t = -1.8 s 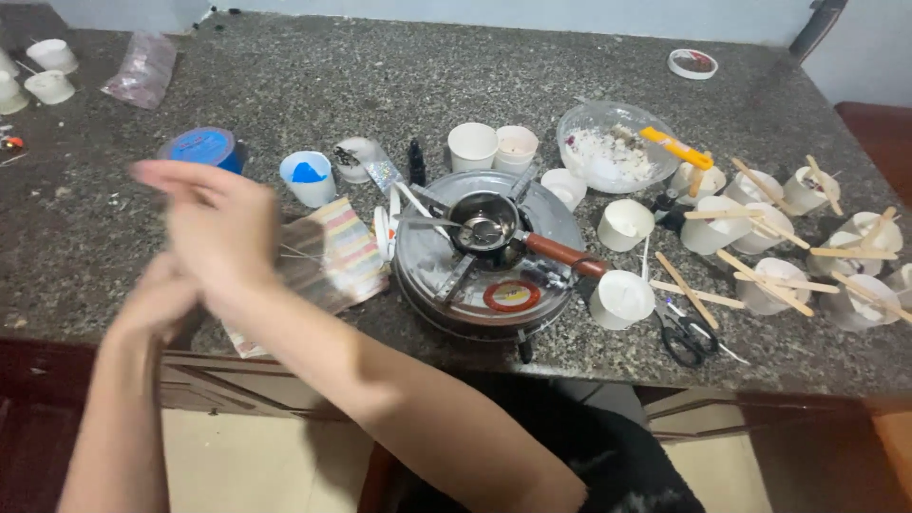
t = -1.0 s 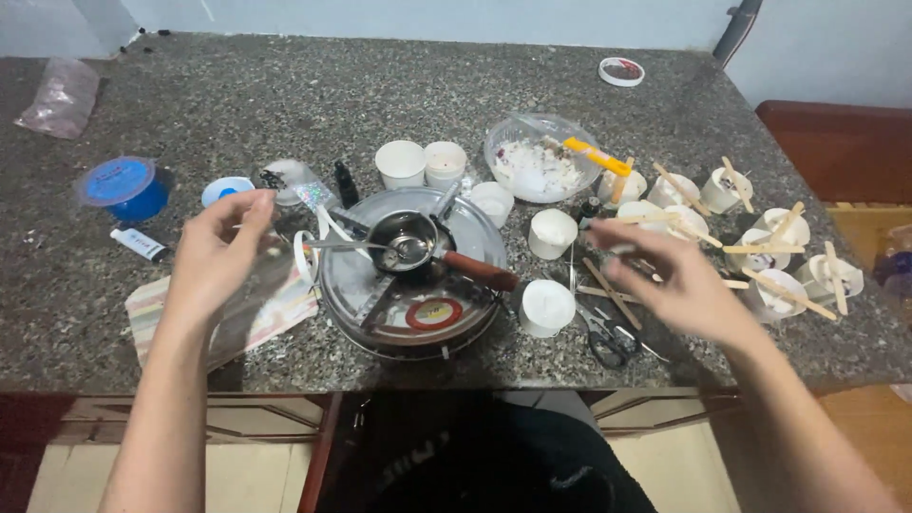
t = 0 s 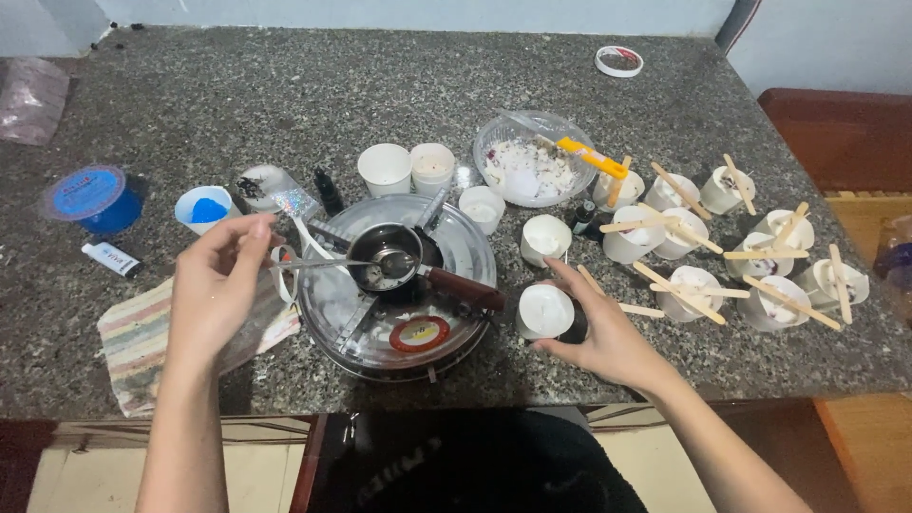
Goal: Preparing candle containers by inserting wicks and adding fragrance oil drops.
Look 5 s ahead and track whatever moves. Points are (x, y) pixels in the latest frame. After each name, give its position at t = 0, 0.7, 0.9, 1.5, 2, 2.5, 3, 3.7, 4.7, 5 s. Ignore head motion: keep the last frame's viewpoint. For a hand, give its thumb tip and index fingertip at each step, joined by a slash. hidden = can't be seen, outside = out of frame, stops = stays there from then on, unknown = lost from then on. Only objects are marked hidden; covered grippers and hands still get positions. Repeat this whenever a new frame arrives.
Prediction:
white paper cup with wick: (544, 311) (542, 305) (553, 295) (512, 230) (456, 239) (447, 255) (449, 260) (465, 255) (545, 313) (542, 314)
metal spoon: (342, 262) (348, 260) (351, 261) (343, 261) (320, 224) (383, 218) (391, 217) (398, 195) (321, 250) (327, 253)
left hand: (263, 226)/(278, 217) (299, 256)/(296, 240) (309, 254)/(311, 245) (286, 245)/(312, 253) (244, 204)/(272, 207) (312, 188)/(341, 195) (343, 172)/(367, 201) (352, 156)/(377, 183) (267, 235)/(293, 234) (278, 241)/(303, 241)
right hand: (534, 349)/(544, 259) (537, 339)/(553, 253) (545, 323)/(570, 241) (494, 275)/(531, 181) (436, 278)/(479, 183) (435, 301)/(464, 184) (441, 306)/(461, 194) (457, 301)/(475, 188) (538, 344)/(549, 265) (539, 346)/(546, 265)

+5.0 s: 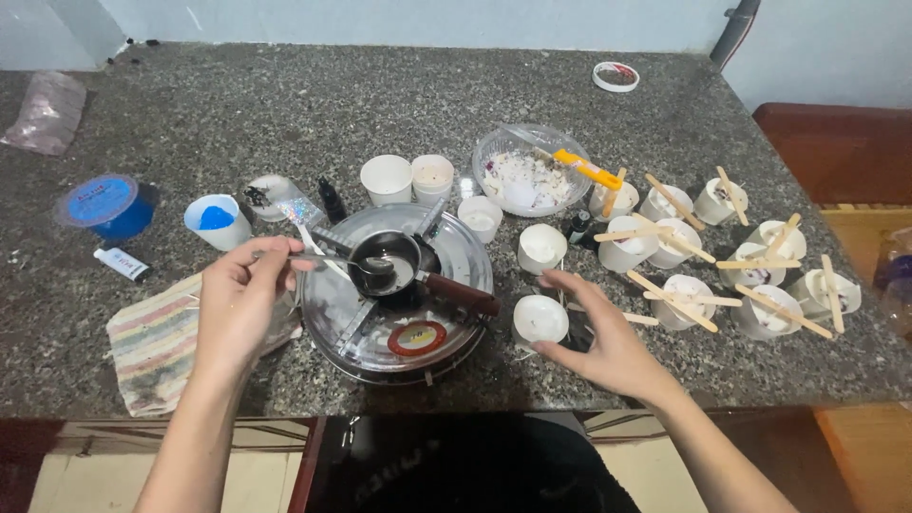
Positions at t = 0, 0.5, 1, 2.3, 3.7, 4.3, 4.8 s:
left hand: (284, 247)/(308, 248) (286, 249)/(310, 249) (286, 250)/(309, 248) (291, 253)/(311, 254) (284, 260)/(298, 252) (193, 290)/(185, 267) (248, 190)/(251, 189)
right hand: (536, 352)/(543, 273) (541, 307)/(530, 293) (546, 302)/(534, 292) (542, 303)/(533, 288) (526, 347)/(537, 266) (594, 302)/(598, 253) (610, 273)/(607, 250)

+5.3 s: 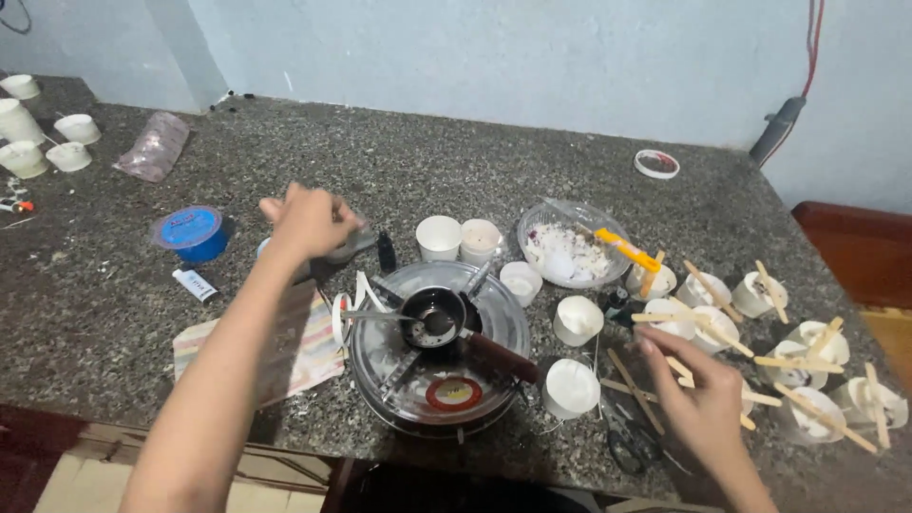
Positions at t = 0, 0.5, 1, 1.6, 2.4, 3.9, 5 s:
small clear bag of glitter: (356, 239) (573, 326) (628, 375) (626, 386) (625, 381) (617, 369) (622, 376)
left hand: (360, 222)/(354, 234) (584, 302)/(568, 299) (628, 346)/(618, 360) (596, 366)/(593, 369) (591, 366)/(583, 363) (576, 335)/(607, 352) (594, 360)/(578, 364)
right hand: (645, 346)/(637, 331) (583, 343)/(589, 287) (612, 378)/(610, 357) (610, 393)/(603, 378) (612, 394)/(605, 379) (611, 384)/(608, 370) (593, 390)/(591, 377)

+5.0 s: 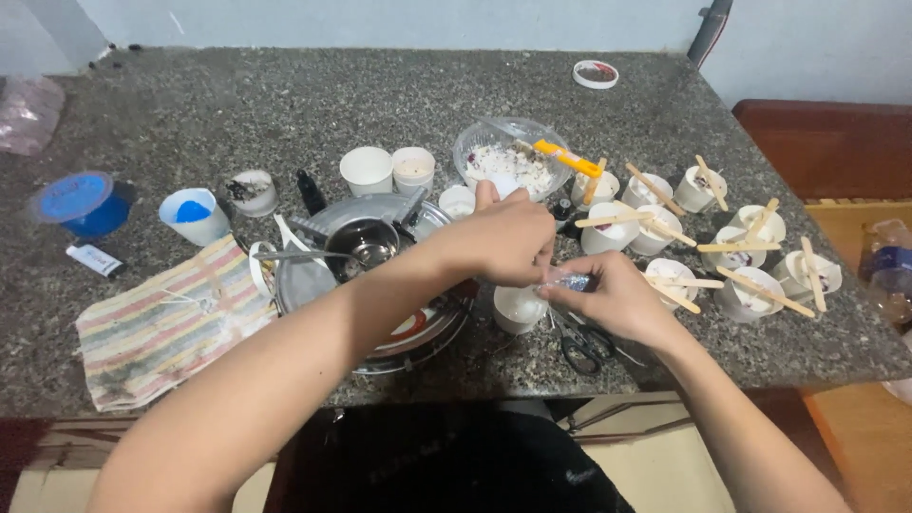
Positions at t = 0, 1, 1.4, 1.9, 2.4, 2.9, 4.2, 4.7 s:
left hand: (539, 273)/(524, 279) (528, 257)/(531, 259) (520, 275)/(516, 282) (516, 276)/(525, 285) (511, 274)/(530, 294) (507, 263)/(529, 284) stops

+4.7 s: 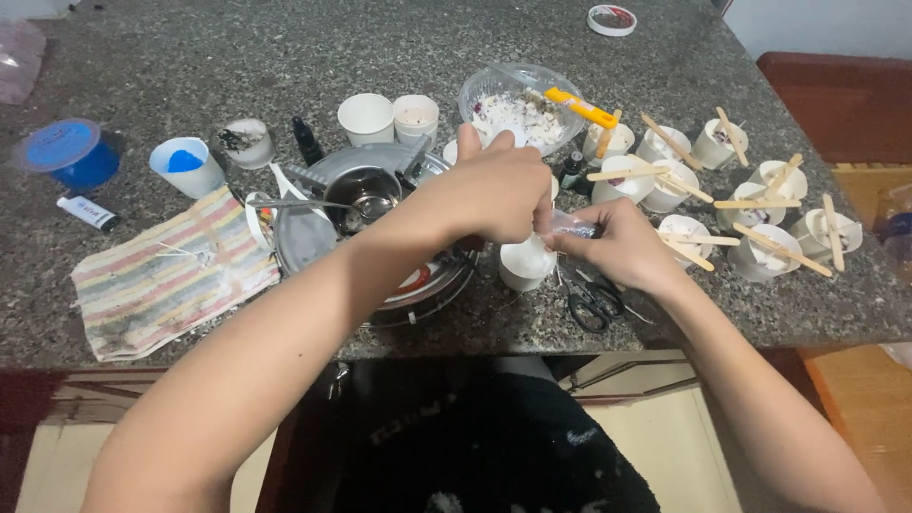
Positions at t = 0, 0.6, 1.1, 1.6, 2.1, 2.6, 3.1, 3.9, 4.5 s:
small clear bag of glitter: (570, 227) (576, 229) (573, 187) (250, 70) (252, 137) stops
left hand: (508, 213)/(541, 236) (545, 212)/(551, 213) (551, 152)/(553, 168) (258, 57)/(230, 73) (260, 130)/(247, 125) (261, 80)/(245, 89) (613, 155)/(623, 118) (486, 119)/(509, 93) (441, 145)/(464, 126)
right hand: (553, 245)/(553, 239) (559, 242)/(557, 234) (574, 211)/(577, 181) (574, 203)/(571, 192) (580, 203)/(579, 188) (573, 193)/(572, 185) (815, 47)/(696, 17) (528, 296)/(528, 195) (520, 304)/(512, 228)

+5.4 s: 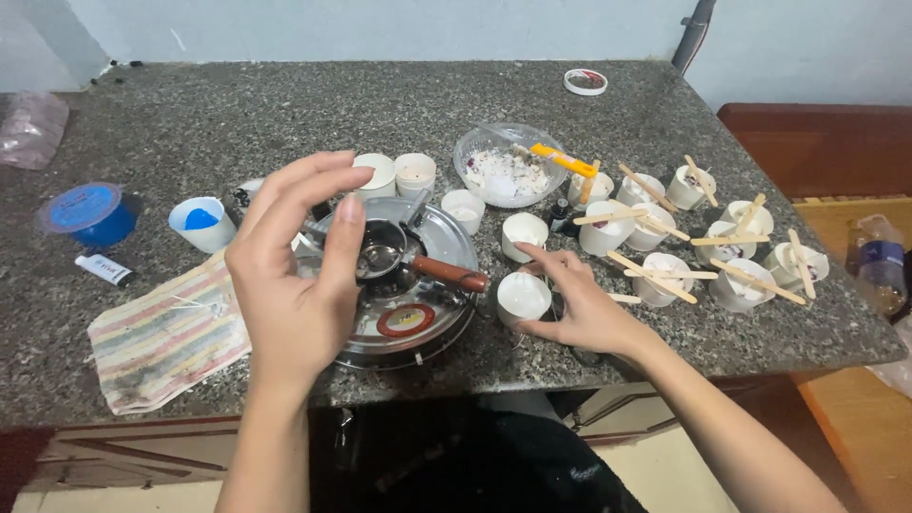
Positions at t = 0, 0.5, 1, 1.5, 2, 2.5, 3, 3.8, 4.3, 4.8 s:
left hand: (350, 197)/(367, 177) (361, 203)/(378, 186) (361, 209)/(378, 193) (368, 214)/(384, 199) (372, 217)/(390, 202) stops

